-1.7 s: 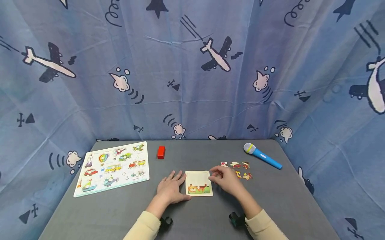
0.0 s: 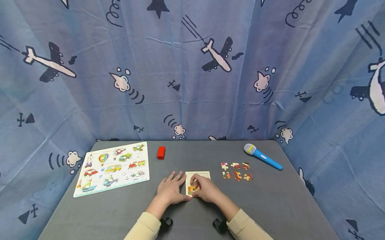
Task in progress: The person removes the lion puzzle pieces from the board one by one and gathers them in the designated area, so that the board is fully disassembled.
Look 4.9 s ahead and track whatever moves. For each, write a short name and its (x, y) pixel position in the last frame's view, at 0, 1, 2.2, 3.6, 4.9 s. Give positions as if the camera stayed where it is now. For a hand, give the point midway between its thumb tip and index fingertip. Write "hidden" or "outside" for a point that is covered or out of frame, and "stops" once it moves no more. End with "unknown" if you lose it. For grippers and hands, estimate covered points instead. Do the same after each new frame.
orange lion cub jigsaw piece: (192, 189) (213, 181) (228, 187) stops
lion legs and grass jigsaw piece: (199, 191) (199, 191) (199, 191) (199, 191) (205, 185)
right hand: (198, 190) (219, 177) (234, 183) (206, 186) (213, 184)

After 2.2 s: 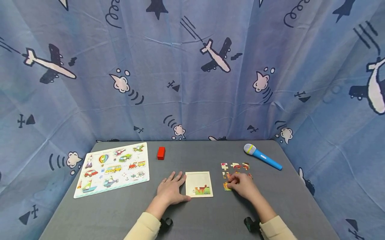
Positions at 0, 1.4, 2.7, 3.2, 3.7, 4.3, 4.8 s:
lion legs and grass jigsaw piece: (199, 191) (199, 191) (205, 186) (232, 184) (239, 186) stops
right hand: (234, 183) (206, 186) (213, 184) (239, 180) (248, 184) (230, 184) (208, 189)

